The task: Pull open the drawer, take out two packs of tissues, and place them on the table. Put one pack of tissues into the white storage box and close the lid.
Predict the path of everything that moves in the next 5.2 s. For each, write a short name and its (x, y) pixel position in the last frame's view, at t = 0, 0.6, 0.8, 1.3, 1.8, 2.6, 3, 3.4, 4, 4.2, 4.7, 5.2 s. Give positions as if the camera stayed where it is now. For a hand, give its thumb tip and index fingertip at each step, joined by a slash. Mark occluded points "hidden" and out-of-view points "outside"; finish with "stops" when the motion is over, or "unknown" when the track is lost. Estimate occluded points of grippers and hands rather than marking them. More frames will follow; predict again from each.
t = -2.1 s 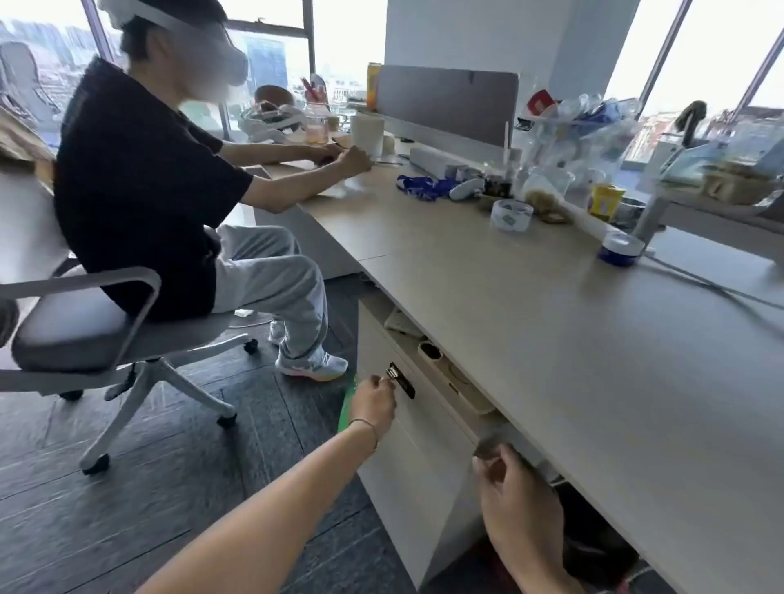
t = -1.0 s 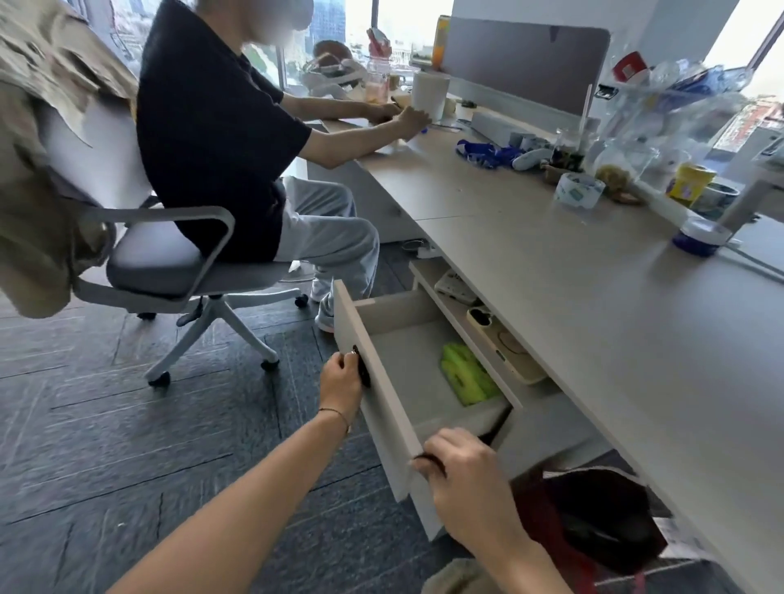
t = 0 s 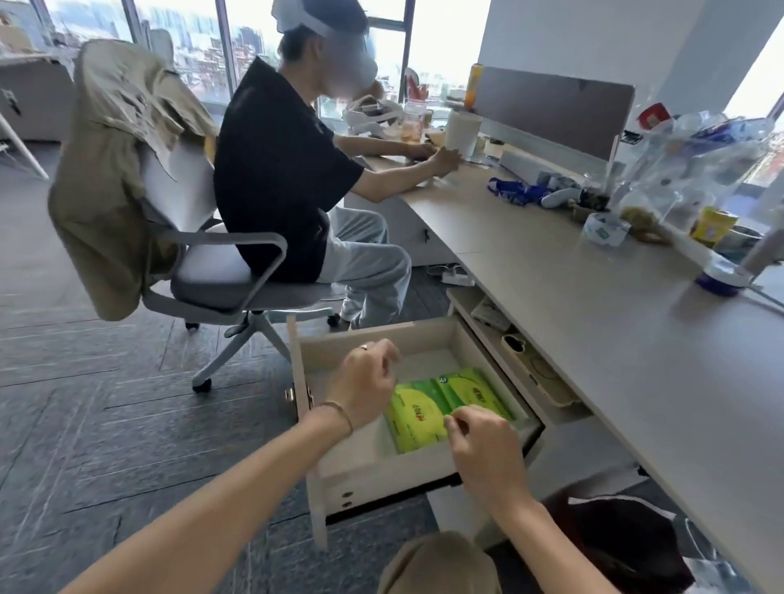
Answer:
green tissue pack: (416, 414) (390, 411) (379, 411) (375, 410) (393, 394) (662, 311) (716, 319) (688, 314) (670, 309) stops
green tissue pack: (474, 398) (462, 398) (445, 391) (442, 376) (469, 358) outside outside (774, 363) stops
left hand: (388, 369)/(397, 358) (416, 414)/(407, 372) (393, 402)/(383, 369) (356, 425)/(391, 374) (393, 427)/(403, 355) (681, 347)/(664, 257) (749, 341)/(719, 273) (720, 327)/(686, 272) outside outside outside outside
right hand: (447, 417)/(444, 429) (456, 408)/(467, 385) (437, 406)/(449, 371) (434, 392)/(445, 358) (455, 388)/(478, 338) outside outside outside outside outside outside outside

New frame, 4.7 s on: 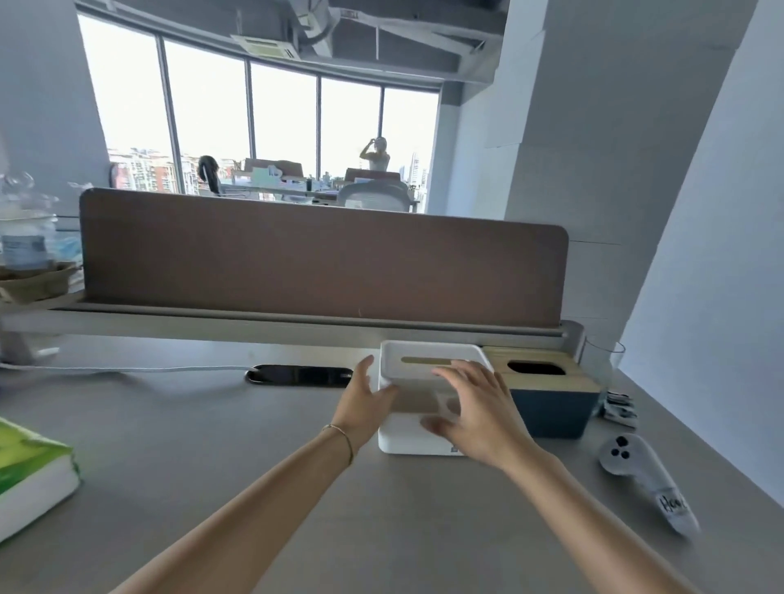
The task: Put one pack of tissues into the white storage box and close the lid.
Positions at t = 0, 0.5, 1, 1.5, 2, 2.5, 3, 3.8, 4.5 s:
white storage box: (431, 407) (420, 404) (246, 504) (176, 583) (224, 541) (234, 527) (205, 551) stops
white slotted lid: (434, 374) (422, 370) (246, 461) (155, 542) (168, 519) (178, 505) (342, 490) (505, 546) (474, 553)
left hand: (399, 390)/(375, 362) (366, 400)/(374, 359) (164, 505)/(196, 429) (76, 536)/(81, 491) (123, 452)/(162, 435) (123, 440)/(151, 426) (306, 507)/(310, 402) (458, 564)/(456, 477) (253, 455)/(274, 395)
right hand: (424, 416)/(435, 365) (410, 431)/(417, 368) (228, 545)/(245, 435) outside/(168, 516) (140, 531)/(141, 472) (144, 523)/(147, 474) (327, 476)/(309, 425) (490, 539)/(467, 512) (270, 453)/(272, 396)

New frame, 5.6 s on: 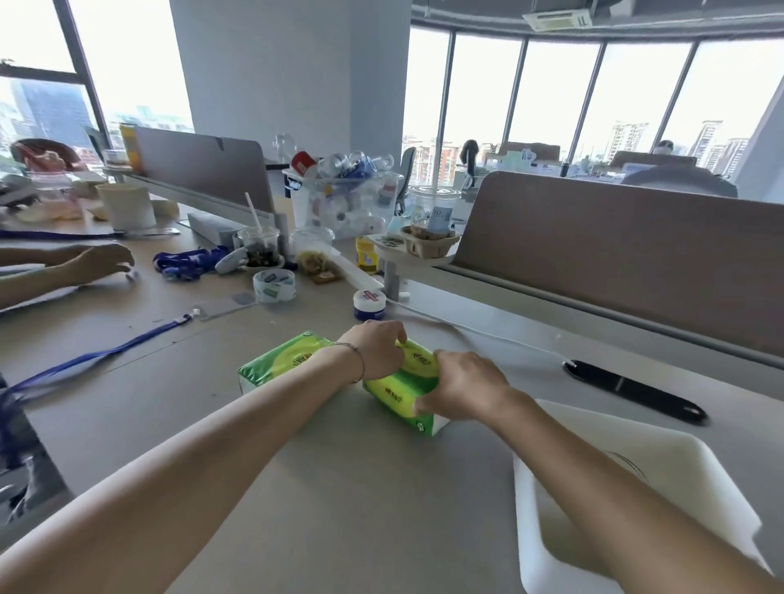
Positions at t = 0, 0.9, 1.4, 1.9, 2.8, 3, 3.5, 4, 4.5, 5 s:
green tissue pack: (407, 386) (659, 448) (645, 469) (668, 495) stops
white slotted lid: outside outside outside outside outside outside outside (663, 508) stops
left hand: (393, 352)/(405, 338) (618, 407)/(621, 377) (605, 438)/(606, 405) (683, 467)/(677, 427) outside outside (730, 508)/(759, 449) (600, 479)/(620, 426) (599, 491)/(624, 445) (614, 431)/(626, 397)
right hand: (413, 407)/(435, 377) (729, 505)/(674, 430) (698, 517)/(637, 409) (763, 521)/(711, 425) outside outside outside (690, 531)/(653, 456) (684, 540)/(655, 466) (664, 452)/(652, 419)

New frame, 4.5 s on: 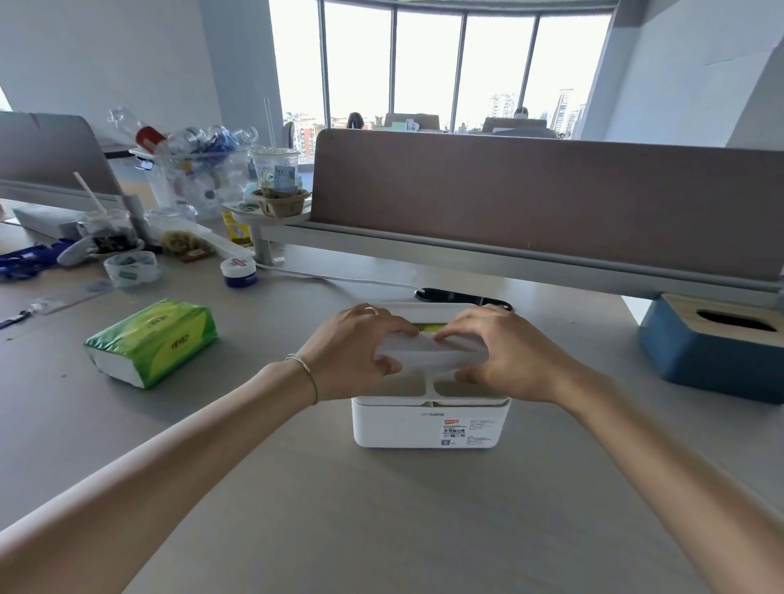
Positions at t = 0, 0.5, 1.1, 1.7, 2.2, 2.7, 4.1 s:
green tissue pack: (429, 331) (429, 331) (429, 331) (429, 331) (429, 331) (415, 330) (285, 239)
white storage box: (430, 392) (430, 392) (430, 392) (430, 392) (430, 392) (409, 383) (275, 266)
white slotted lid: (430, 353) (430, 350) (430, 354) (431, 358) (427, 359) (407, 355) (276, 248)
left hand: (400, 359)/(417, 323) (403, 313)/(416, 289) (422, 325)/(410, 309) (432, 364)/(432, 308) (424, 340)/(425, 306) (409, 406)/(418, 329) (334, 263)/(341, 247)
right hand: (450, 373)/(433, 331) (434, 318)/(434, 301) (421, 336)/(425, 298) (435, 374)/(428, 315) (429, 367)/(432, 309) (422, 356)/(442, 316) (343, 257)/(340, 236)

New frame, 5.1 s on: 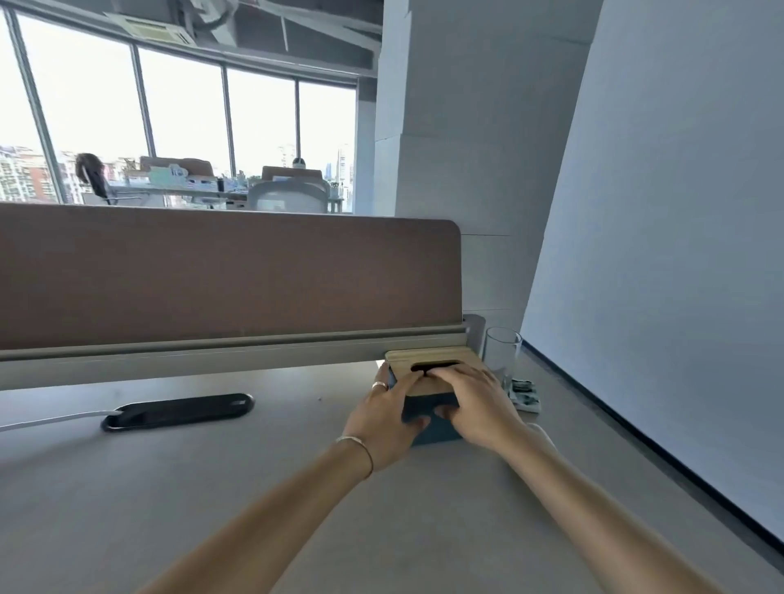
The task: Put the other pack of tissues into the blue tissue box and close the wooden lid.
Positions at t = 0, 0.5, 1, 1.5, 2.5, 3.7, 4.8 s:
blue tissue box: (431, 407) (384, 416) (131, 539) outside outside outside outside
wooden slotted lid: (435, 369) (380, 381) outside outside outside outside hidden
left hand: (426, 415)/(425, 370) (355, 429)/(359, 382) outside/(6, 532) outside outside outside/(332, 504) outside
right hand: (436, 409)/(429, 369) (372, 419)/(367, 379) outside/(33, 513) outside outside (370, 565)/(353, 525) outside

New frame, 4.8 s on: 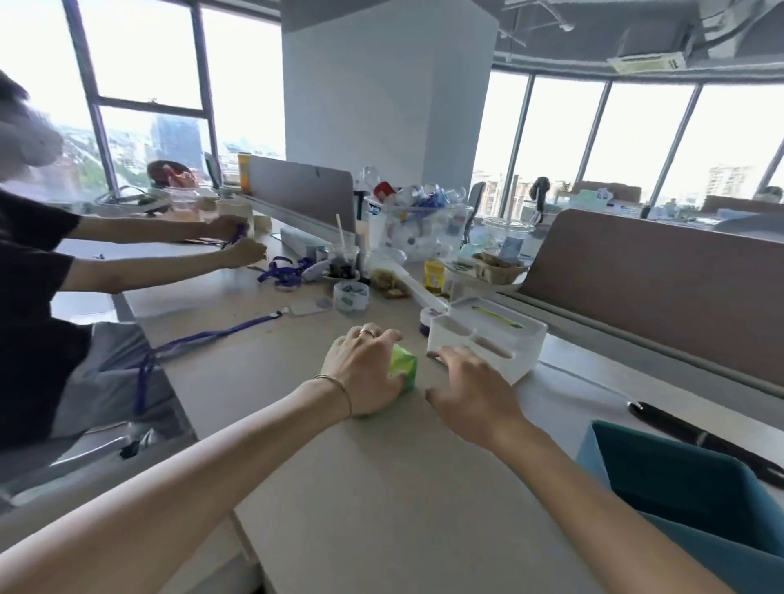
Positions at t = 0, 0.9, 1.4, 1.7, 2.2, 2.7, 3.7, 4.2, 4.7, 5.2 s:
green tissue pack: (382, 374) (428, 366) (669, 411) (719, 457) (692, 500) (714, 522) (741, 515) stops
wooden slotted lid: hidden hidden outside outside outside outside outside outside outside (768, 504)
left hand: (407, 374)/(399, 334) (419, 396)/(421, 327) (651, 443)/(667, 350) (709, 501)/(719, 395) (664, 547)/(685, 459) (750, 535)/(731, 478) outside outside (748, 554)/(732, 440) (727, 560)/(698, 439)
right hand: (429, 386)/(428, 351) (460, 390)/(445, 321) (683, 463)/(670, 347) (742, 516)/(718, 395) (715, 536)/(686, 463) outside/(749, 493) outside outside outside/(746, 434) outside/(721, 438)

